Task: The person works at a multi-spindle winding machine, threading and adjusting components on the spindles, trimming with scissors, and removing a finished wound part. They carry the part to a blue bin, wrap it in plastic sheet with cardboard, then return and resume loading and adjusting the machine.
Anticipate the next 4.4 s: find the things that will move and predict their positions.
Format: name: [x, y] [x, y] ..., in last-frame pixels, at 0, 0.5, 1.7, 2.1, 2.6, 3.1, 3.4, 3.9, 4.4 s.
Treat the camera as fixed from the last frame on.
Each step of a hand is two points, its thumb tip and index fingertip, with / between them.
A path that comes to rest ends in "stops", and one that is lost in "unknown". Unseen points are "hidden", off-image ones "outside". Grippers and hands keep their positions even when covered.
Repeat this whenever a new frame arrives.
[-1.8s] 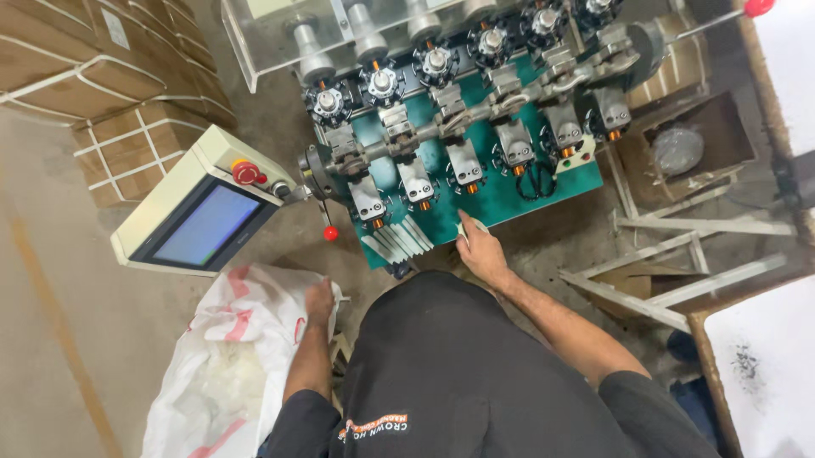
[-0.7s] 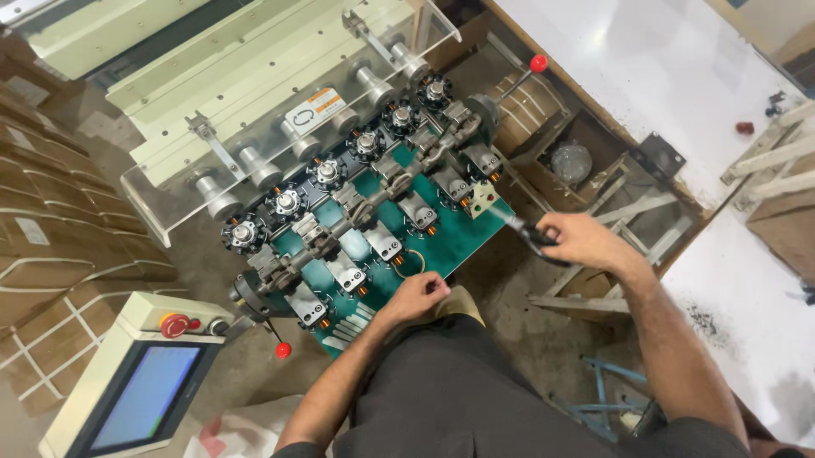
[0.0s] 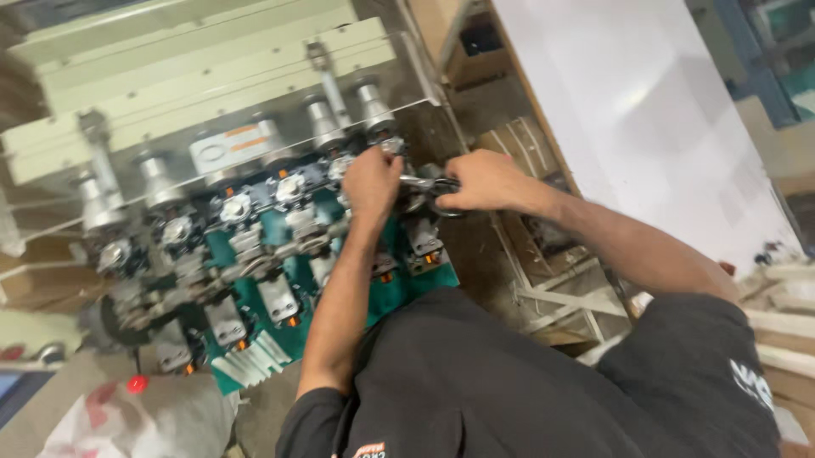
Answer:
black-handled scissors: [433, 187] [441, 193] [434, 203] [379, 206] [409, 215] [330, 224] [331, 235] [361, 236] [326, 235]
left hand: [400, 160]/[388, 164] [388, 157]/[385, 156] [374, 192]/[379, 183] [330, 188]/[328, 191] [320, 201]/[324, 195] [278, 206]/[274, 207] [271, 185]/[273, 182] [256, 202]/[256, 203] [242, 225]/[236, 222]
right hand: [443, 205]/[458, 184] [454, 213]/[465, 201] [454, 221]/[462, 206] [391, 223]/[398, 206] [422, 226]/[425, 212] [352, 233]/[358, 213] [355, 240]/[358, 227] [389, 241]/[389, 235] [353, 242]/[356, 223]

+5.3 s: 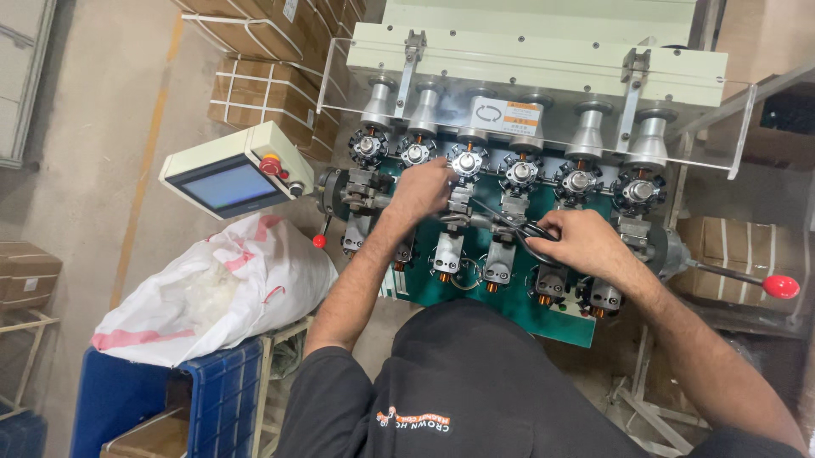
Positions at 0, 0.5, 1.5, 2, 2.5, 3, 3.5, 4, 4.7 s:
black-handled scissors: [520, 229] [436, 201] [420, 197] [385, 204] [449, 267] [529, 314] [513, 298] stops
black stator with copper winding: [353, 247] [353, 247] [353, 247] [353, 247] [353, 247] [353, 247] [353, 247] [353, 254] [353, 285]
left hand: [445, 188]/[454, 181] [419, 166]/[414, 165] [372, 163]/[366, 162] [371, 142]/[371, 140] [358, 165]/[367, 155] [374, 234]/[377, 228] [341, 246]/[340, 238] [361, 205]/[380, 208] [375, 280]/[373, 267]
right hand: [532, 244]/[544, 232] [444, 216]/[462, 203] [430, 217]/[448, 200] [401, 222]/[420, 212] [463, 279]/[466, 265] [525, 319]/[540, 318] [449, 323]/[462, 329] [388, 235]/[380, 235] [403, 288]/[404, 289]

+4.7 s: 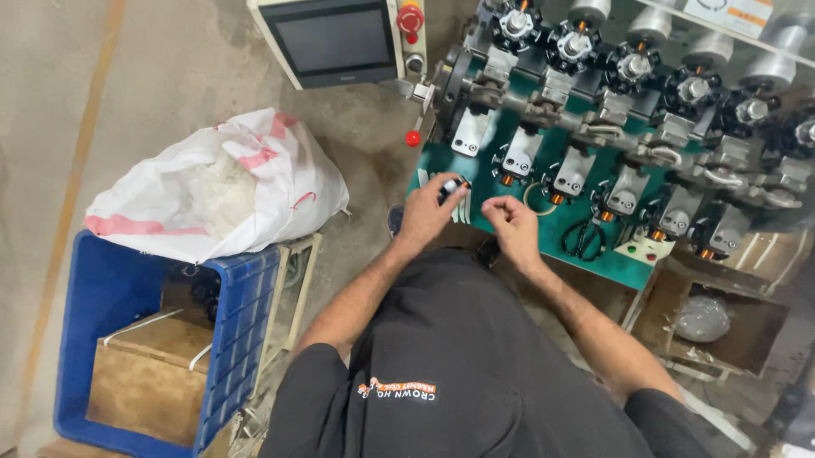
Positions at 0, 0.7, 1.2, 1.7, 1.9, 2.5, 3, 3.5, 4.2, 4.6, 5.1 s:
black stator with copper winding: [451, 192] [488, 216] [485, 188] [428, 213] [430, 227] [478, 228] [470, 245] [514, 202] [506, 202] stops
black stator with copper winding: [512, 169] [512, 169] [512, 169] [512, 169] [512, 169] [512, 169] [512, 169] [512, 169] [493, 208] [501, 226] [488, 210]
white insulating strip: [470, 203] [470, 203] [470, 203] [470, 203] [471, 200] [495, 222] [484, 246] hidden hidden hidden hidden
left hand: [463, 193]/[459, 178] [481, 186]/[495, 199] [490, 190]/[488, 175] [434, 206]/[434, 204] [436, 224]/[433, 212] [475, 222]/[492, 209] [474, 247]/[496, 221] [499, 156]/[501, 150] [494, 216]/[501, 189] [494, 198]/[503, 211] [475, 180]/[490, 192]
right hand: [488, 206]/[486, 209] [511, 196]/[510, 185] [494, 217]/[491, 206] [467, 215]/[463, 223] [473, 209]/[471, 213] [505, 220]/[509, 221] [484, 252]/[491, 241] [534, 189]/[521, 186] [502, 192]/[493, 212] [508, 198]/[505, 191] [515, 208]/[507, 197]

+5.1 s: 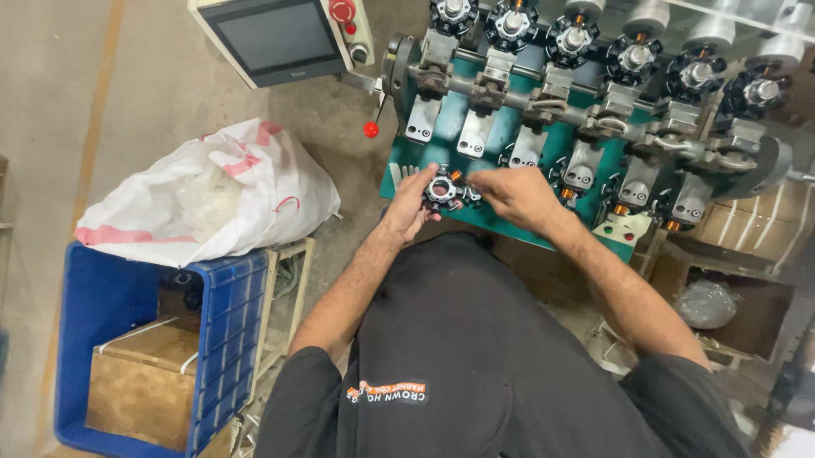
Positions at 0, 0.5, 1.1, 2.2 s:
black stator with copper winding: [443, 191] [446, 169] [388, 207] [436, 225]
white insulating strip: hidden hidden [437, 194] [443, 235]
left hand: [435, 164]/[452, 176] [455, 169]/[452, 155] [402, 213]/[394, 201] [435, 235]/[464, 207]
right hand: [476, 190]/[467, 180] [451, 203]/[451, 195] [435, 193]/[434, 199] [449, 239]/[455, 223]

